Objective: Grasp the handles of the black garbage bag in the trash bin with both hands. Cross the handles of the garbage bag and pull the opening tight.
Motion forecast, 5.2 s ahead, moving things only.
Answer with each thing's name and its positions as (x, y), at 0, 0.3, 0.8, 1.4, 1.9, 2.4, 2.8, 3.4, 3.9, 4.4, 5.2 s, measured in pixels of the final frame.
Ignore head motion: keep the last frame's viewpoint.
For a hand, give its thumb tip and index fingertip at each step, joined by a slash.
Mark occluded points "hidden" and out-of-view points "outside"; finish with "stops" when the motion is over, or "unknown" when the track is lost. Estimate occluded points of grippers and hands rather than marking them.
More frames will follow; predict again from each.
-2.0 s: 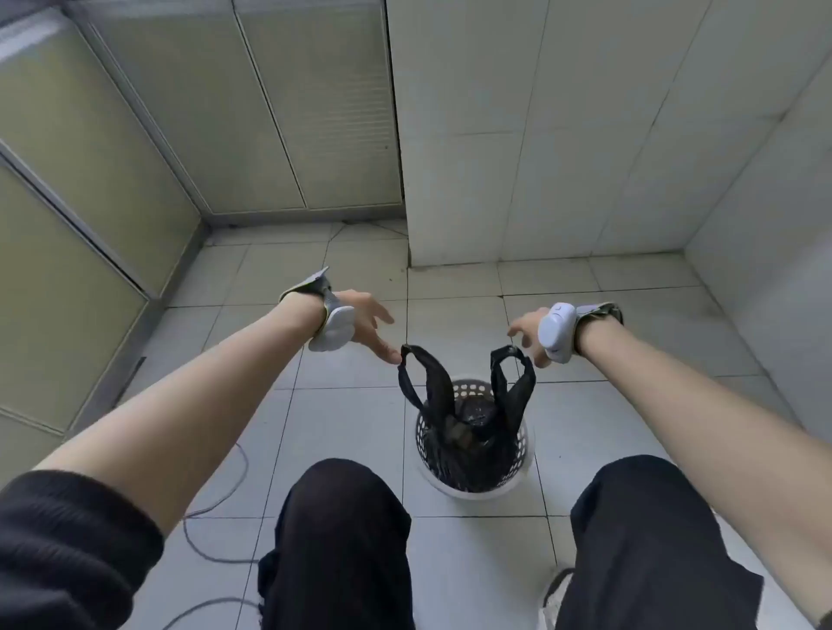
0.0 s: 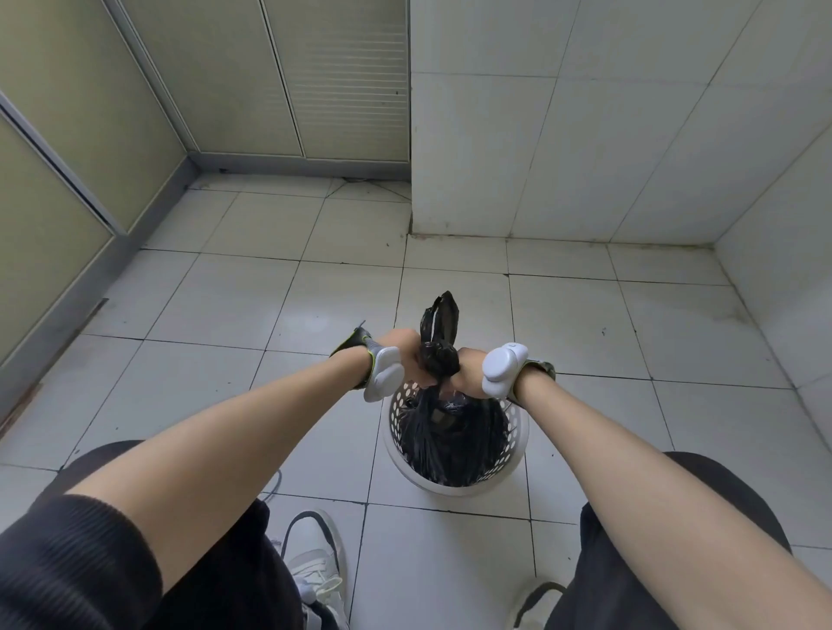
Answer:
left hand: (428, 375)/(418, 376) (422, 376)/(424, 374) (432, 369)/(412, 365) (435, 355)/(425, 360) (442, 351)/(440, 351) (449, 383)/(435, 384) (438, 368)/(425, 378) (432, 363)/(417, 375) (423, 366)/(426, 366) (415, 370)/(413, 375) (398, 383)/(395, 390)
right hand: (452, 382)/(456, 395) (470, 359)/(478, 378) (441, 379)/(446, 381) (449, 383)/(451, 379) (453, 382)/(462, 391) (455, 381)/(451, 385) (469, 372)/(449, 376) (423, 398)/(440, 402) (439, 375)/(451, 387) (456, 367)/(457, 386) (490, 382)/(498, 389)

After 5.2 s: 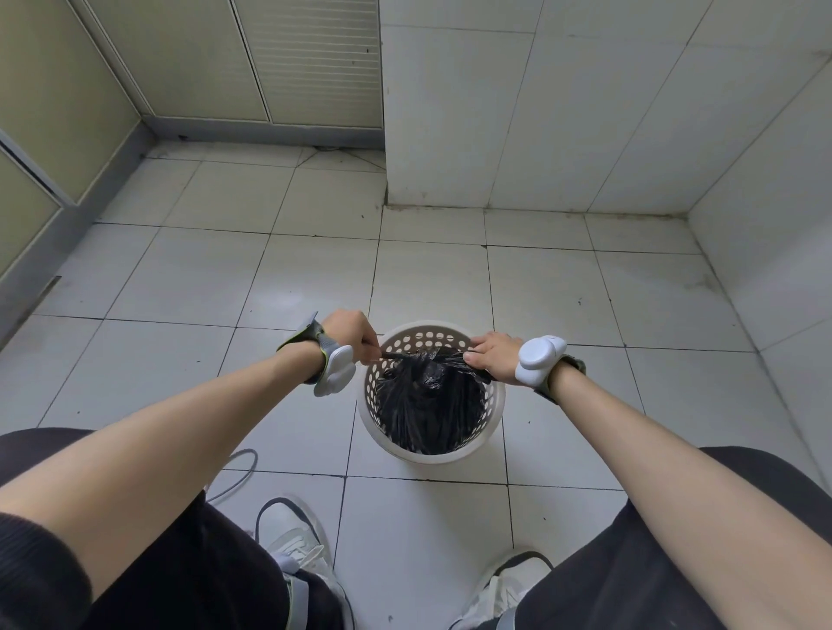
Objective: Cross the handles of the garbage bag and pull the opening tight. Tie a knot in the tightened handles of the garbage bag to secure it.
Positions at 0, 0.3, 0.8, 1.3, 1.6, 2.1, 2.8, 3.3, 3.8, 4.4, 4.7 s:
left hand: (372, 354)/(369, 361) (358, 357)/(357, 364) (343, 365)/(344, 374) (331, 374)/(337, 381) (331, 370)/(334, 373) (361, 350)/(353, 335) (380, 374)/(405, 382) (395, 375)/(412, 382) (407, 376)/(403, 369) (402, 347)/(393, 351) (394, 349)/(397, 350)
right hand: (466, 350)/(475, 358) (483, 357)/(484, 372) (497, 372)/(495, 382) (505, 383)/(504, 394) (507, 383)/(508, 394) (522, 377)/(527, 384) (474, 382)/(441, 393) (469, 393)/(445, 404) (443, 404)/(441, 383) (420, 335)/(432, 360) (438, 359)/(427, 345)

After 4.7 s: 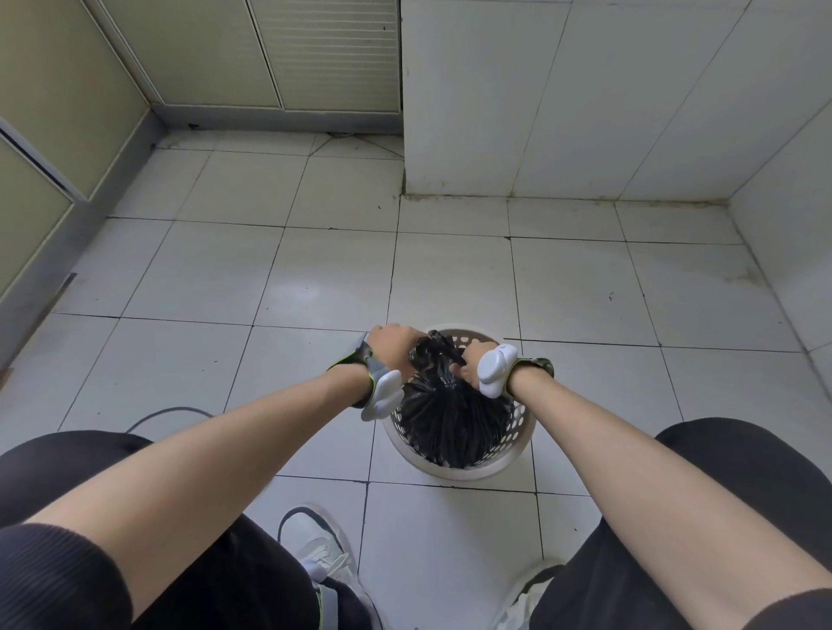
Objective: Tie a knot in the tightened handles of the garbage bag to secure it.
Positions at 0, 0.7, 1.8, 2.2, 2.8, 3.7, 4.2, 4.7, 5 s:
left hand: (422, 357)/(423, 357) (435, 346)/(429, 346) (455, 354)/(444, 354) (463, 382)/(455, 373) (448, 366)/(452, 368) (437, 360)/(430, 369) (436, 353)/(434, 353) (439, 361)/(435, 361) (430, 362)/(425, 361)
right hand: (467, 366)/(454, 349) (442, 374)/(450, 369) (464, 381)/(472, 381) (463, 378)/(464, 379) (479, 363)/(460, 367) (431, 389)/(463, 381) (451, 365)/(469, 379) (469, 364)/(489, 379) (478, 366)/(490, 379)

